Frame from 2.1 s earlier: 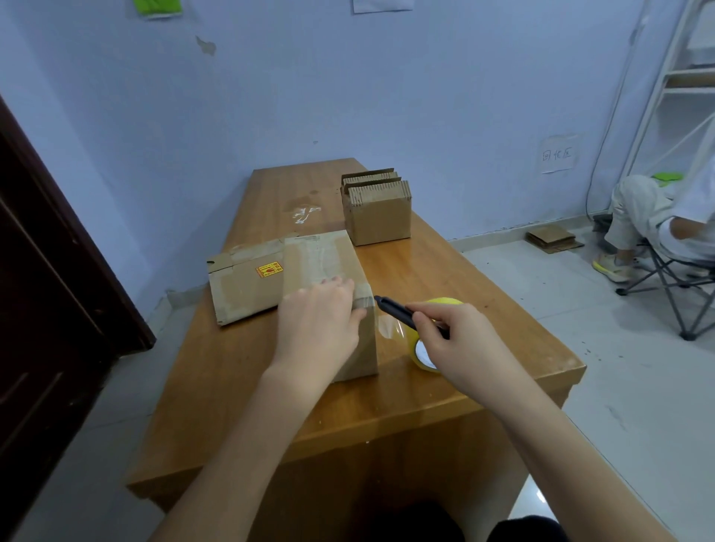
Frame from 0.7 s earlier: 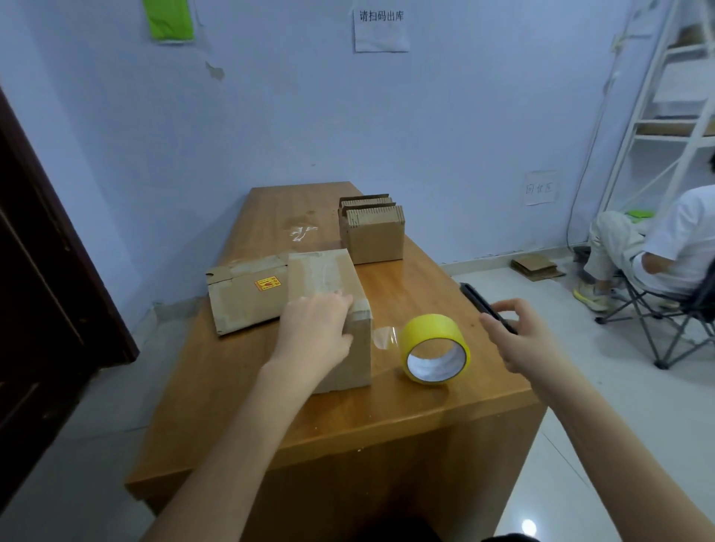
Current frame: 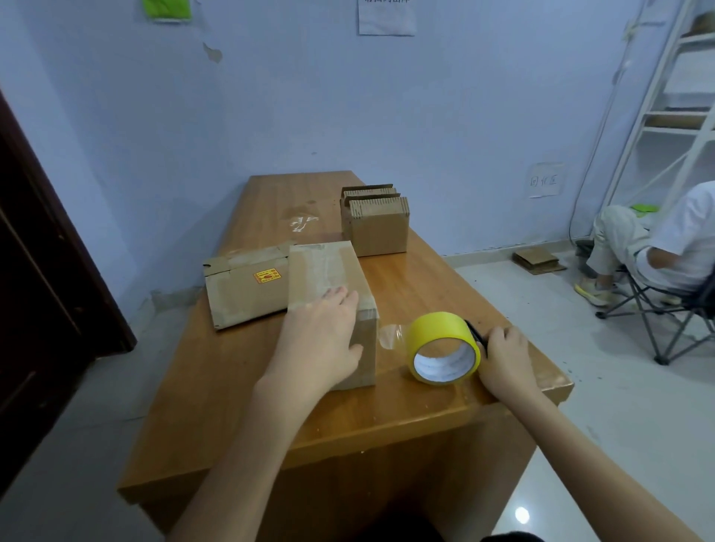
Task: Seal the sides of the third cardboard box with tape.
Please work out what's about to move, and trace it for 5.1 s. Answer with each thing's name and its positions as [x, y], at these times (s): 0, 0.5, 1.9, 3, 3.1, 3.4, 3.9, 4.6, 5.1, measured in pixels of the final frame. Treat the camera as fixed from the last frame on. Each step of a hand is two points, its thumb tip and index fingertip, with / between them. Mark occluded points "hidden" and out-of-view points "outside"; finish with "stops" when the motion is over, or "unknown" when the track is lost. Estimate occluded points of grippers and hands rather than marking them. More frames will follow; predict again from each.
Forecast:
yellow tape roll: [442, 349] [442, 349] [482, 378] [451, 363] stops
black utility knife: [478, 339] [498, 359] stops
left hand: [371, 323]/[365, 265] [369, 315]/[357, 296] [372, 301]/[360, 283] [300, 322]/[328, 274] [290, 333]/[317, 293] [291, 335]/[306, 296] [301, 324]/[302, 306] [296, 296]/[305, 310] [324, 330]/[305, 307]
right hand: [484, 339]/[490, 346] [375, 297]/[381, 304] [441, 309]/[451, 338] [382, 317]/[346, 282] [388, 324]/[348, 295] [375, 324]/[356, 303] [364, 317]/[358, 305] [369, 273]/[356, 304] [350, 320]/[358, 304]

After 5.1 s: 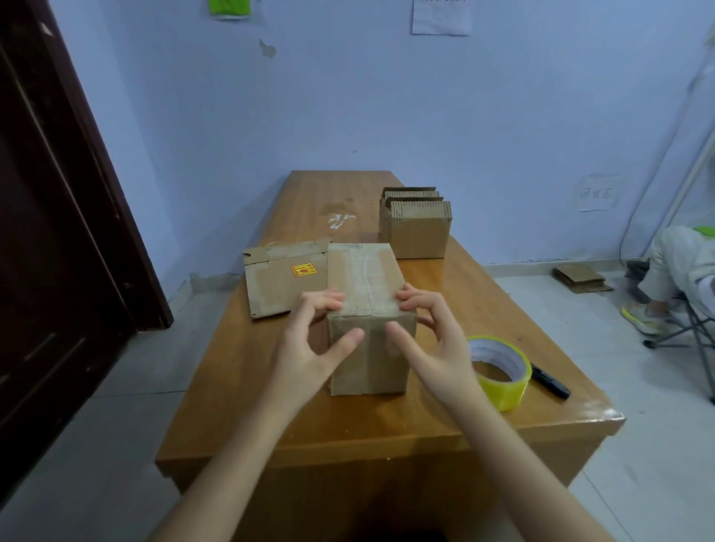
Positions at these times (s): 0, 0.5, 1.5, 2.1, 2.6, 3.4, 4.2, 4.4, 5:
plain taped cardboard box: [370, 316] [372, 316] [381, 350] [356, 353] [331, 318] [307, 164] [330, 171] [335, 179] [321, 186]
left hand: [363, 331]/[345, 306] [327, 315]/[343, 303] [387, 297]/[382, 313] [328, 251]/[311, 269] [286, 212]/[275, 226] [269, 211]/[257, 196] [296, 216]/[287, 205] [305, 216]/[294, 209] [292, 226]/[274, 220]
right hand: [390, 324]/[399, 308] [423, 312]/[405, 301] [410, 288]/[422, 294] [397, 286]/[417, 312] [399, 261]/[426, 279] [349, 216]/[366, 206] [351, 213]/[364, 201] [353, 219]/[366, 211] [341, 234]/[361, 229]

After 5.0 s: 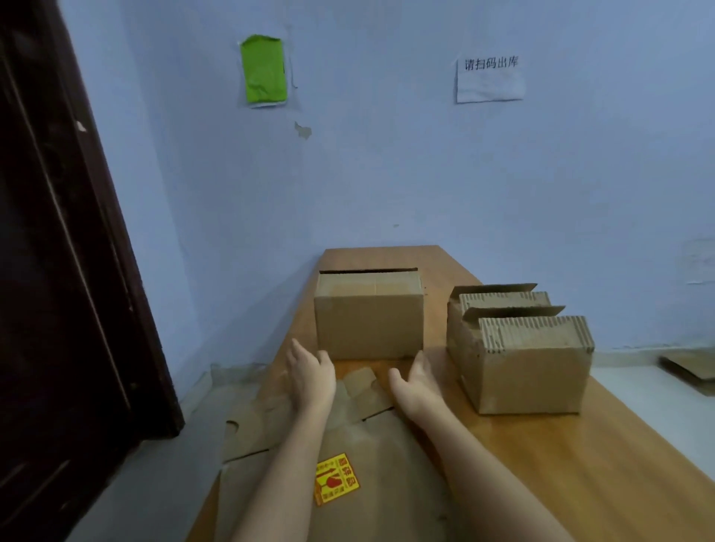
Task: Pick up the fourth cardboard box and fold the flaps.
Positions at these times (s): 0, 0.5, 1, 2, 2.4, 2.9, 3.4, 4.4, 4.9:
cardboard box with yellow fragile sticker: [346, 469] outside outside outside outside [382, 494] outside outside outside
left hand: [317, 348]/[291, 338] [310, 426]/[304, 431] outside/[242, 518] outside outside [184, 444]/[220, 435] [278, 486]/outside unknown
right hand: [393, 364]/[422, 350] [378, 487]/[387, 458] outside outside outside [577, 470]/[572, 422] outside/[697, 516] unknown

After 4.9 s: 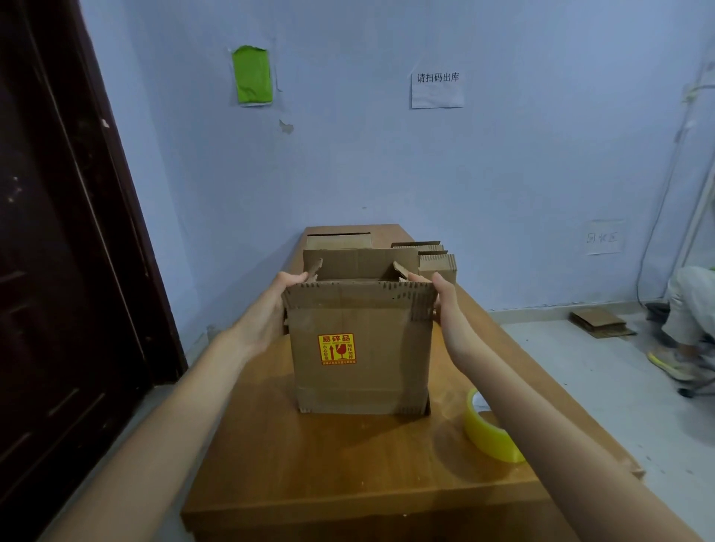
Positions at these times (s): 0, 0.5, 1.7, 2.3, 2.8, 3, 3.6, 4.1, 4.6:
left hand: [311, 276]/[327, 282] [318, 340]/[318, 284] [308, 294]/[298, 276] [314, 291]/[322, 282] [315, 289]/[296, 297] [312, 287]/[306, 313] [301, 360]/[289, 329] [298, 391]/[290, 361] [289, 391]/[295, 392]
right hand: [435, 274]/[404, 274] [414, 293]/[401, 276] [407, 301]/[436, 255] [390, 296]/[400, 295] [409, 284]/[422, 295] [415, 283]/[413, 313] [421, 335]/[421, 334] [407, 376]/[418, 324] [443, 370]/[421, 339]

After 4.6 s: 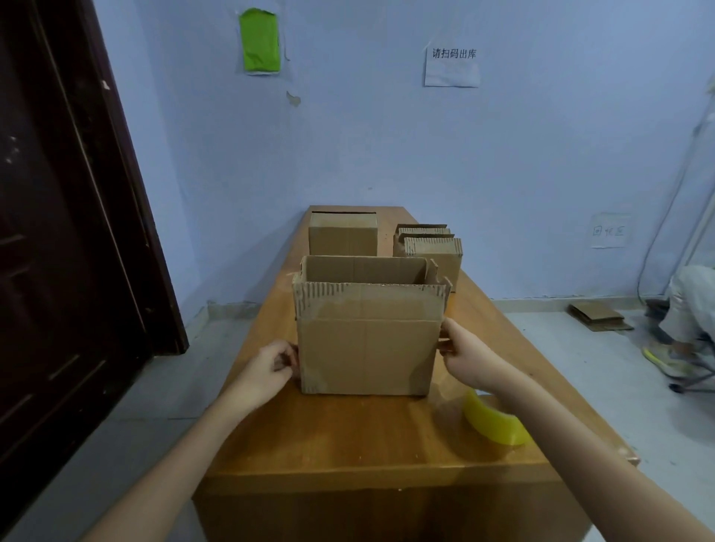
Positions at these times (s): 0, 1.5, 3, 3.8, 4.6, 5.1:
cardboard box with yellow fragile sticker: [368, 330] [363, 333] [368, 339] [387, 343] [388, 341] [386, 351]
yellow tape roll: [496, 417] [496, 417] [496, 417] [510, 404] [557, 326] [366, 257]
left hand: [290, 366]/[296, 367] [348, 319]/[335, 281] [316, 295]/[319, 284] [338, 299]/[350, 291] [343, 298]/[353, 293] [344, 296]/[348, 292]
right hand: [445, 352]/[425, 321] [404, 334]/[408, 291] [415, 304]/[404, 296] [486, 434]/[483, 346] [557, 334]/[544, 298] [376, 244]/[358, 256]

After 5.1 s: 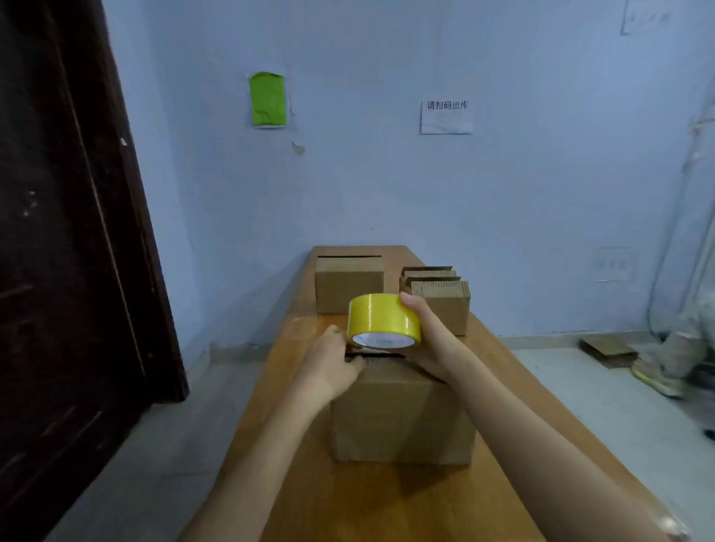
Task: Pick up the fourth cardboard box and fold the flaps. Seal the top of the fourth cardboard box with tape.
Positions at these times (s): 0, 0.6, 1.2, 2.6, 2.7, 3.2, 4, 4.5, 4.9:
cardboard box with yellow fragile sticker: [402, 411] [401, 406] [401, 406] [401, 406] [401, 406] [401, 406] [403, 405] [387, 405] [389, 404]
yellow tape roll: [383, 322] [381, 324] [363, 318] [380, 328] [379, 328] [376, 328] [377, 329] [354, 325] [379, 326]
left hand: [356, 351]/[359, 346] [345, 329]/[349, 337] [327, 345]/[328, 346] [317, 330]/[314, 354] [317, 336]/[317, 360] [327, 348]/[321, 381] [351, 356]/[350, 354] [345, 360]/[330, 361] [340, 361]/[335, 341]
right hand: [389, 300]/[369, 310] [387, 293]/[365, 314] [367, 335]/[368, 319] [403, 325]/[391, 311] [402, 325]/[389, 308] [403, 328]/[389, 312] [402, 332]/[394, 322] [371, 337]/[380, 332] [398, 325]/[397, 328]

